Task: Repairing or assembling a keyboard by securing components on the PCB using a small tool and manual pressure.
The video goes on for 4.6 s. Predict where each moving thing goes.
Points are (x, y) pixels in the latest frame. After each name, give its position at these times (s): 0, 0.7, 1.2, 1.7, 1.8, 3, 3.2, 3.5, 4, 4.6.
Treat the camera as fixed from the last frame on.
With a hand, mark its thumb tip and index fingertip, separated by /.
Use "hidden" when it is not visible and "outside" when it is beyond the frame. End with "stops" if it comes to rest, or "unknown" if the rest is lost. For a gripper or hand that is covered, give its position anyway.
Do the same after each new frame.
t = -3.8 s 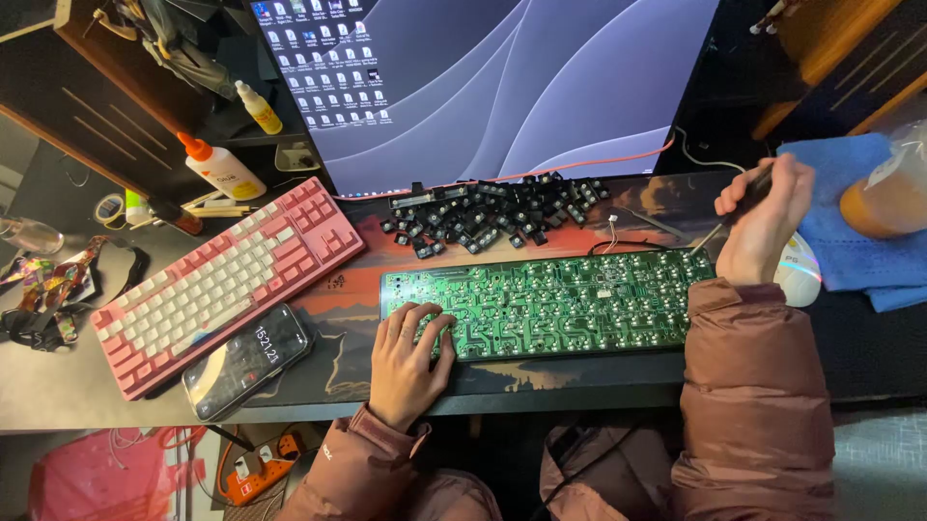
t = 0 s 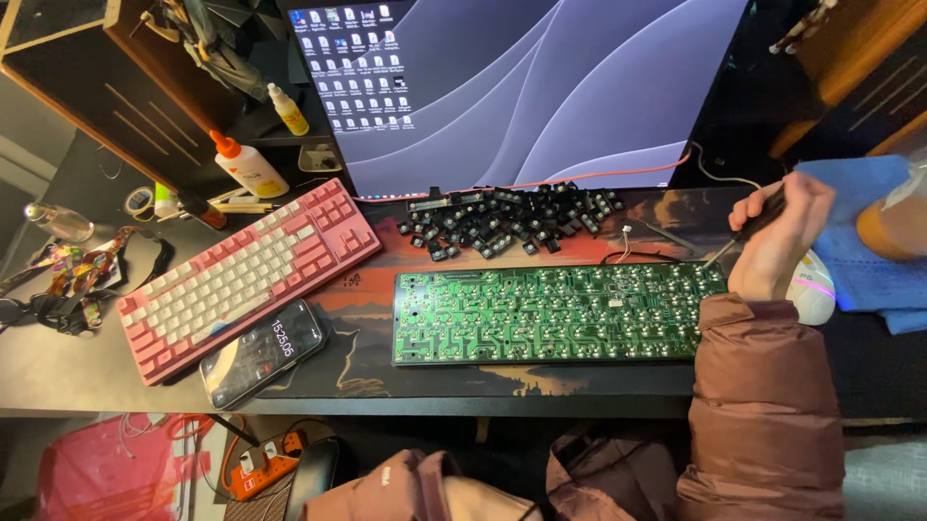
black-handled screwdriver: (744, 230) (744, 225) (743, 228) (745, 229) (745, 228) (569, 243) (573, 237) (585, 230) (586, 233) (593, 231)
right hand: (796, 178)/(790, 183) (794, 171)/(781, 183) (808, 175)/(771, 186) (817, 181)/(766, 186) (820, 181)/(767, 185) (550, 203)/(570, 225) (566, 196)/(573, 212) (617, 178)/(587, 199) (614, 188)/(594, 202) (630, 173)/(606, 189)

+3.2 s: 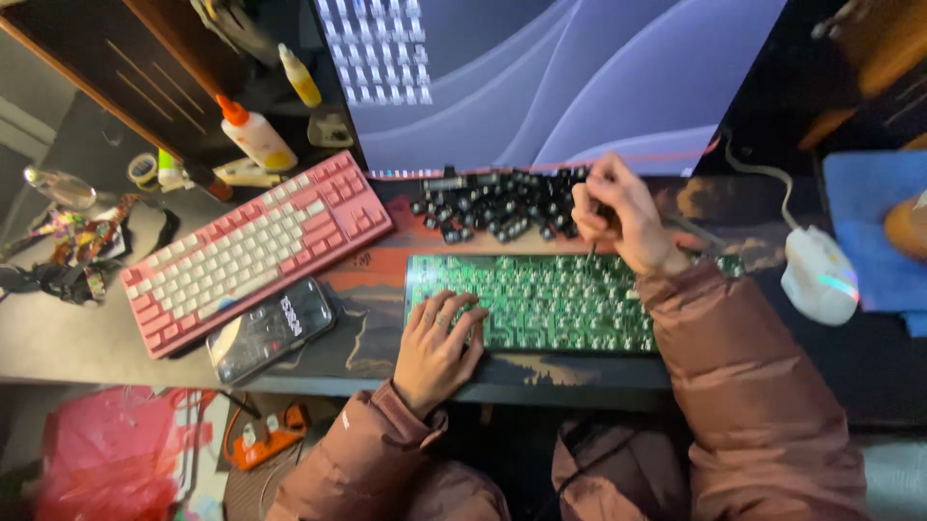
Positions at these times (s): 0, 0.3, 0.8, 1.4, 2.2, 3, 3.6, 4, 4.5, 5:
black-handled screwdriver: (598, 220) (610, 214) (612, 216) (618, 214) (611, 232) (632, 221) (605, 229) (612, 220) stops
right hand: (594, 176)/(600, 194) (649, 159)/(614, 180) (646, 169)/(623, 184) (662, 155)/(634, 171) (632, 199)/(631, 203) (674, 175)/(669, 181) (629, 186)/(614, 202) (655, 166)/(616, 187) (663, 160)/(621, 200) (657, 166)/(620, 195)

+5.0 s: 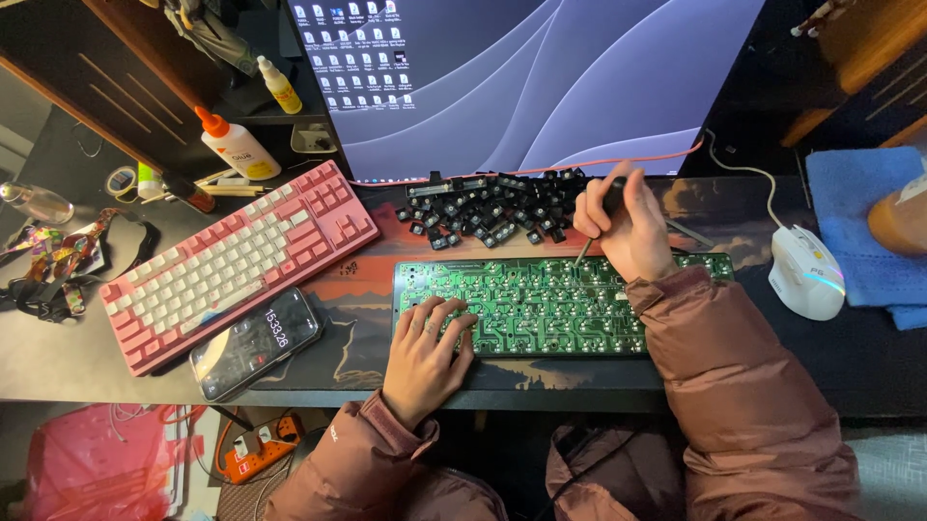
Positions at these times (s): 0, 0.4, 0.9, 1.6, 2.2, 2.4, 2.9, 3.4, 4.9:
black-handled screwdriver: (598, 223) (598, 222) (602, 221) (601, 225) (599, 237) (595, 238) stops
left hand: (463, 329)/(474, 319) (463, 329)/(473, 319) (463, 329)/(474, 320) (469, 333)/(472, 324) (435, 359)/(434, 358) (410, 438)/(366, 321) (399, 383)/(397, 392) (330, 463)/(328, 449) (355, 370)/(340, 411)
right hand: (640, 171)/(604, 200) (645, 170)/(600, 195) (659, 167)/(601, 195) (635, 198)/(610, 208) (602, 231)/(603, 225) (597, 235)/(593, 233) (595, 234)/(591, 234) stops

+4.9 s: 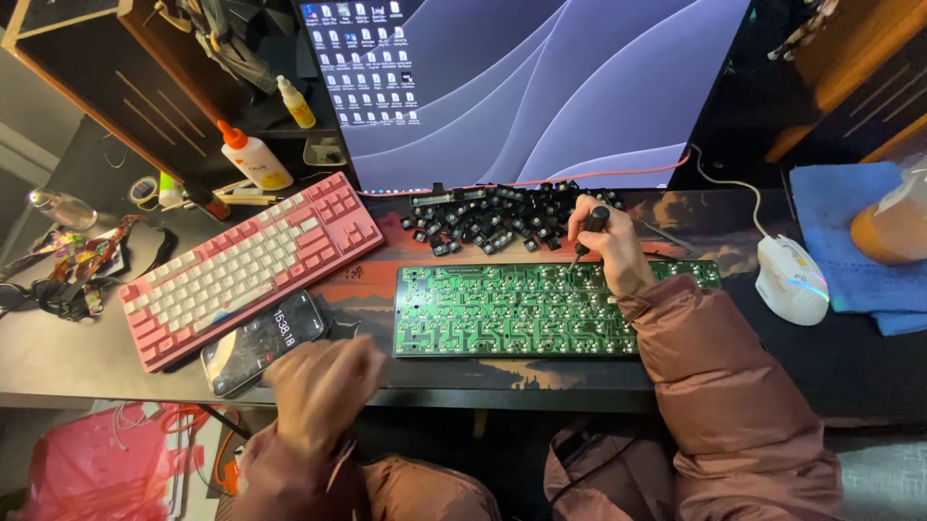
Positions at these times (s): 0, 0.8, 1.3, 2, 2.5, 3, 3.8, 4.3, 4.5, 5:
black-handled screwdriver: (584, 242) (584, 241) (582, 241) (529, 257) (455, 317) (411, 299) (417, 302) (418, 306) (420, 310) (455, 328)
left hand: (360, 361)/(344, 399) (340, 406)/(330, 301) (337, 478)/(327, 440) (360, 339)/(368, 346) (444, 324)/(438, 336) (412, 307)/(415, 318) (421, 309)/(419, 327) (421, 311)/(420, 332) (425, 314)/(423, 334) (445, 331)/(442, 347)
right hand: (584, 236)/(580, 240) (585, 237)/(579, 241) (582, 236)/(579, 241) (535, 245)/(530, 238) (487, 334)/(462, 250) (608, 213)/(539, 215) (595, 221)/(592, 244) (561, 352)/(587, 366) (555, 335)/(570, 344) (529, 354)/(495, 284)

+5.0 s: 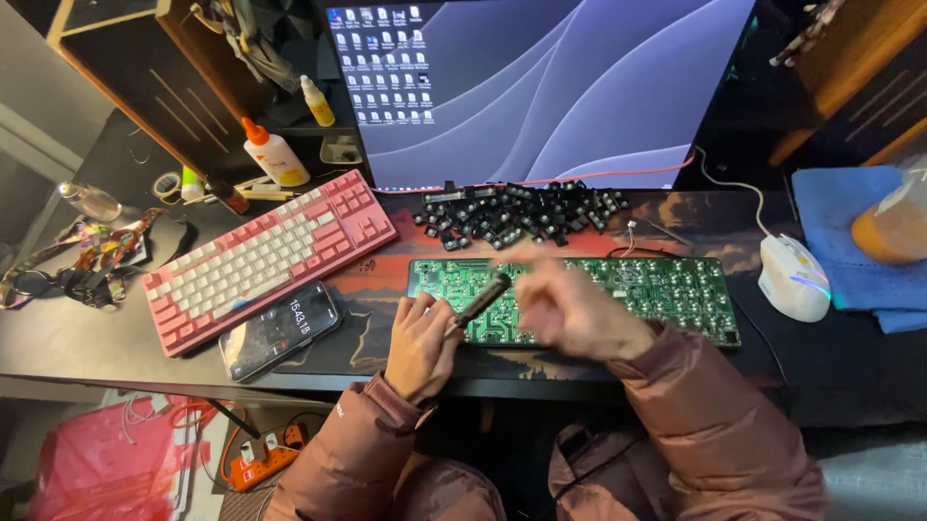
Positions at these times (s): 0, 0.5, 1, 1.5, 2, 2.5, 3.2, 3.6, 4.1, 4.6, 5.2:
black-handled screwdriver: (465, 317) (562, 276) (573, 288) (565, 295) (554, 300) (551, 296) (564, 302) stops
left hand: (455, 319)/(452, 336) (401, 287)/(405, 304) (420, 287)/(420, 269) (423, 290)/(424, 277) stops
right hand: (537, 337)/(504, 274) (559, 251)/(562, 258) (551, 270)/(562, 280) (547, 281)/(549, 282) (549, 311)/(540, 300) (554, 277)/(533, 298) (590, 262)/(558, 310) (591, 260)/(556, 305) (580, 265)/(554, 299) (569, 264)/(545, 298) (576, 254)/(549, 307)

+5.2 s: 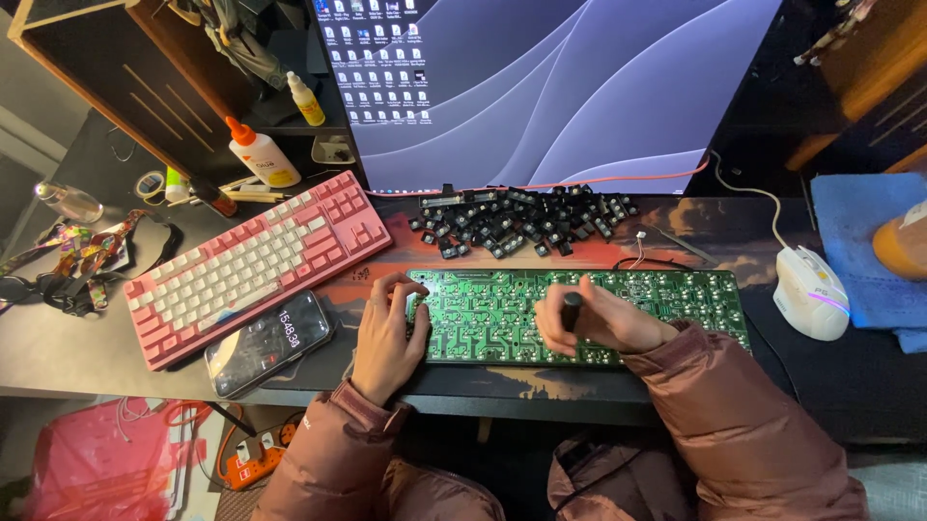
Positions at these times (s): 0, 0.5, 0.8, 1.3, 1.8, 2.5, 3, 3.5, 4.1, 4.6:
black-handled screwdriver: (568, 321) (653, 274) (647, 293) (626, 321) (633, 323) (623, 319) (627, 320) stops
right hand: (585, 275)/(555, 329) (693, 236)/(642, 286) (664, 267)/(645, 310) (648, 300)/(619, 315) (657, 290)/(621, 344) (659, 278)/(614, 315) (663, 283)/(621, 318) (668, 281)/(617, 311) (652, 276)/(618, 325) (650, 272)/(619, 329)

